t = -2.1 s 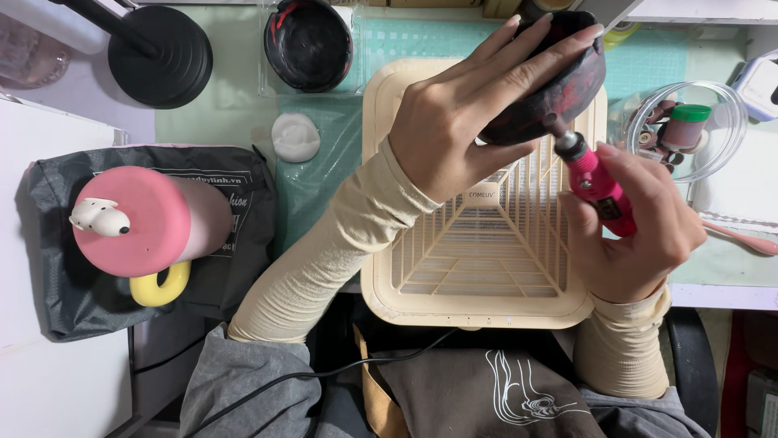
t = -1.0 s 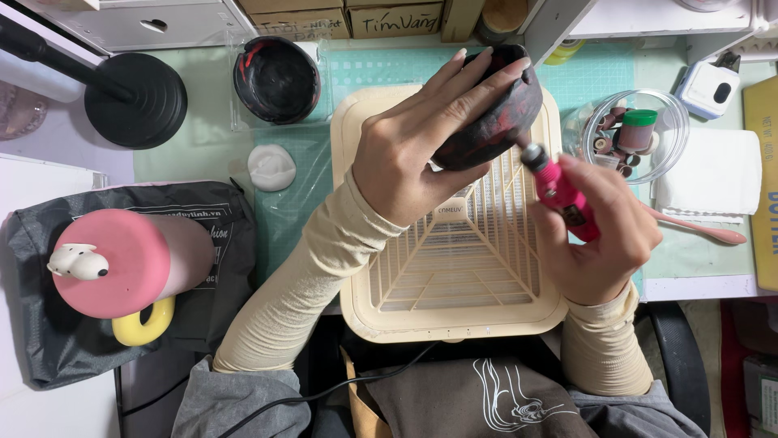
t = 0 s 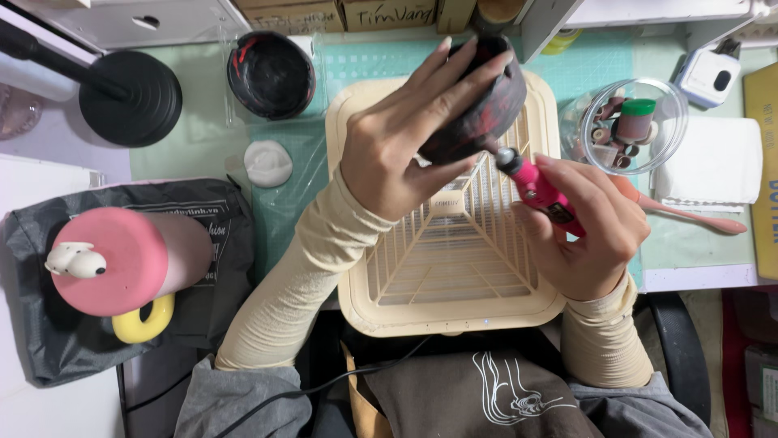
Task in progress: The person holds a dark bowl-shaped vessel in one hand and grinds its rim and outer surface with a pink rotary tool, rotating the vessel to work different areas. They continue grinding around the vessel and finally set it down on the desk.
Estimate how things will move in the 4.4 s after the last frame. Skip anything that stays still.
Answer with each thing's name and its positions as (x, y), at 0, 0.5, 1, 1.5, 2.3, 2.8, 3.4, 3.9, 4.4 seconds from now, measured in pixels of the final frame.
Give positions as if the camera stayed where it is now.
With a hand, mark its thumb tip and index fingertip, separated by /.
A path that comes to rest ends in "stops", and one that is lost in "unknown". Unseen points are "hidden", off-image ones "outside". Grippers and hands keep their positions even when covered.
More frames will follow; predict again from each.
right hand: (519, 201)/(548, 164) (522, 194)/(549, 157) (522, 198)/(546, 164) (515, 200)/(538, 162) (527, 192)/(546, 158) (532, 190)/(558, 151) (504, 201)/(533, 166) (519, 195)/(539, 163) (520, 196)/(542, 162)

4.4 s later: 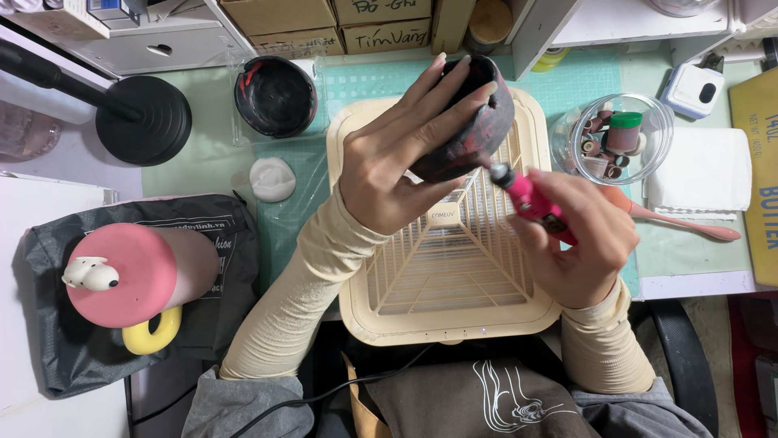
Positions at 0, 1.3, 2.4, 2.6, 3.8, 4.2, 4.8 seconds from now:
black and red marbled bowl: (463, 120) (460, 124) (459, 130) (459, 132) (443, 133) (415, 134) (419, 136)
pink rotary tool: (534, 203) (549, 194) (539, 209) (546, 204) (585, 184) (546, 199) (529, 207)
left hand: (474, 182)/(473, 93) (470, 177)/(473, 89) (467, 188)/(474, 101) (468, 187)/(475, 104) (409, 110)/(424, 57) (384, 89)/(410, 57) (386, 92)/(420, 71)
right hand: (517, 206)/(537, 173) (528, 203)/(557, 167) (516, 213)/(544, 179) (526, 212)/(550, 177) (576, 195)/(602, 157) (534, 207)/(552, 174) (520, 215)/(531, 178)

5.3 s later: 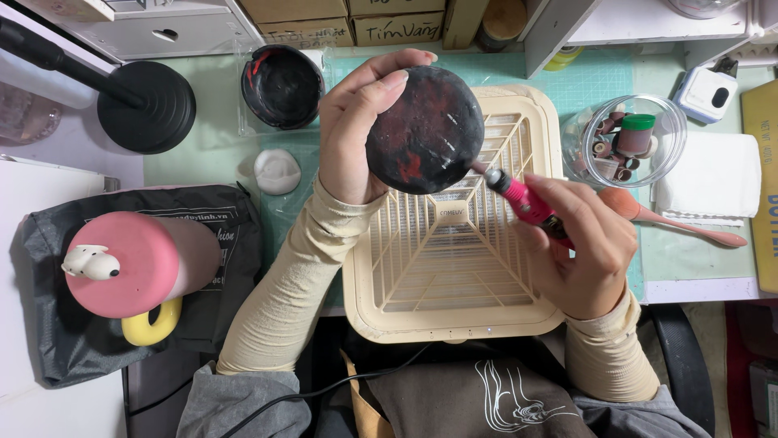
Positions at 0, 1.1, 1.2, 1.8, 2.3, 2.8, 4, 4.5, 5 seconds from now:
black and red marbled bowl: (424, 130) (424, 127) (424, 127) (414, 118) (427, 117) (430, 116) (425, 116) stops
pink rotary tool: (531, 207) (675, 192) (683, 199) (647, 232) (555, 193) (540, 198) (529, 202) stops
left hand: (391, 82)/(424, 63) (387, 79)/(422, 58) (387, 78)/(422, 58) (372, 68)/(417, 55) (384, 75)/(411, 58) (382, 74)/(415, 57) (377, 77)/(406, 60) (374, 77)/(400, 57) (371, 79)/(400, 58)
right hand: (522, 214)/(535, 177) (656, 218)/(686, 155) (660, 252)/(690, 162) (635, 293)/(654, 193) (548, 209)/(568, 165) (527, 203)/(543, 161) (521, 209)/(534, 169) (519, 210)/(532, 174) (515, 211)/(532, 172)

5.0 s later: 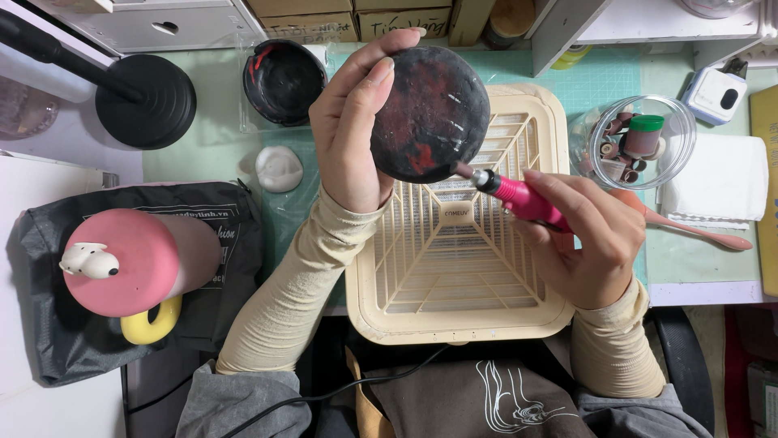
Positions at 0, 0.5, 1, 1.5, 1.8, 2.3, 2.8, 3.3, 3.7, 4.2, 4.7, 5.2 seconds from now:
black and red marbled bowl: (428, 114) (428, 117) (429, 116) (431, 116) (432, 117) (431, 118) (431, 119) (430, 118) (430, 120) (427, 128) (423, 132) (425, 140)
pink rotary tool: (529, 202) (533, 202) (537, 200) (535, 200) (545, 195) (541, 196) (543, 196) (542, 195) (541, 195) (532, 204) (525, 209) (546, 196)
left hand: (376, 76)/(405, 54) (375, 72)/(413, 51) (377, 69)/(417, 49) (383, 69)/(424, 50) (383, 70)/(424, 53) (385, 71)/(423, 53) (387, 68)/(426, 51) (384, 68)/(423, 51) (385, 71)/(423, 54) (388, 75)/(431, 58) (389, 77)/(437, 62) (395, 84)/(445, 74)
right hand: (518, 212)/(537, 172) (523, 208)/(540, 169) (527, 207)/(543, 167) (528, 207)/(541, 168) (530, 208)/(547, 169) (525, 209)/(541, 169) (525, 209)/(542, 168) (527, 209)/(542, 170) (523, 210)/(540, 169) (524, 217)/(540, 176) (525, 212)/(535, 175) (538, 209)/(552, 166)

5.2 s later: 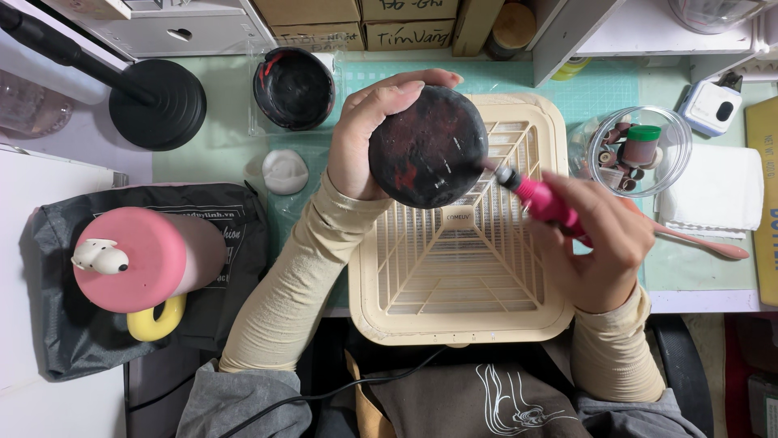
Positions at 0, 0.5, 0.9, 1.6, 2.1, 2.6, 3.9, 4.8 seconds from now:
black and red marbled bowl: (428, 146) (447, 102) (441, 122) stops
pink rotary tool: (546, 203) (583, 199) (571, 205) (543, 205) (541, 206) (533, 210) (526, 210) (538, 202)
left hand: (400, 91)/(448, 83) (420, 91)/(429, 39) (444, 122)/(449, 57) (440, 105)/(447, 54) (443, 107)/(443, 54) (443, 107)/(441, 54) (439, 110)/(434, 55) (432, 104)/(444, 57)
right hand: (538, 215)/(552, 173) (560, 206)/(601, 179) (547, 209)/(573, 173) (530, 209)/(546, 173) (533, 212)/(550, 178) (529, 218)/(538, 184) (523, 214)/(534, 178) (520, 213)/(534, 179)

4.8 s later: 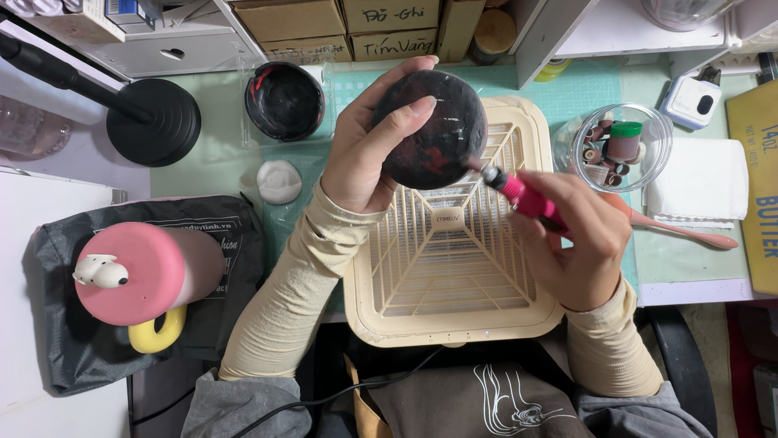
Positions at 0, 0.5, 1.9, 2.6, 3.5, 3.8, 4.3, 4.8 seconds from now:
black and red marbled bowl: (429, 129) (429, 132) (428, 143) (429, 146) (427, 156) stops
pink rotary tool: (529, 201) (530, 199) (515, 209) (529, 205) (538, 206) stops
left hand: (419, 110)/(430, 64) (421, 110)/(432, 67) (422, 116)/(441, 76) (422, 121)/(442, 84) (432, 141)/(448, 95) stops
right hand: (512, 213)/(523, 179) (515, 212)/(522, 178) (508, 217)/(517, 183) (516, 215)/(522, 182) (524, 222)/(532, 182) (522, 221)/(530, 185) (523, 227)/(529, 189) (525, 228)/(531, 189)

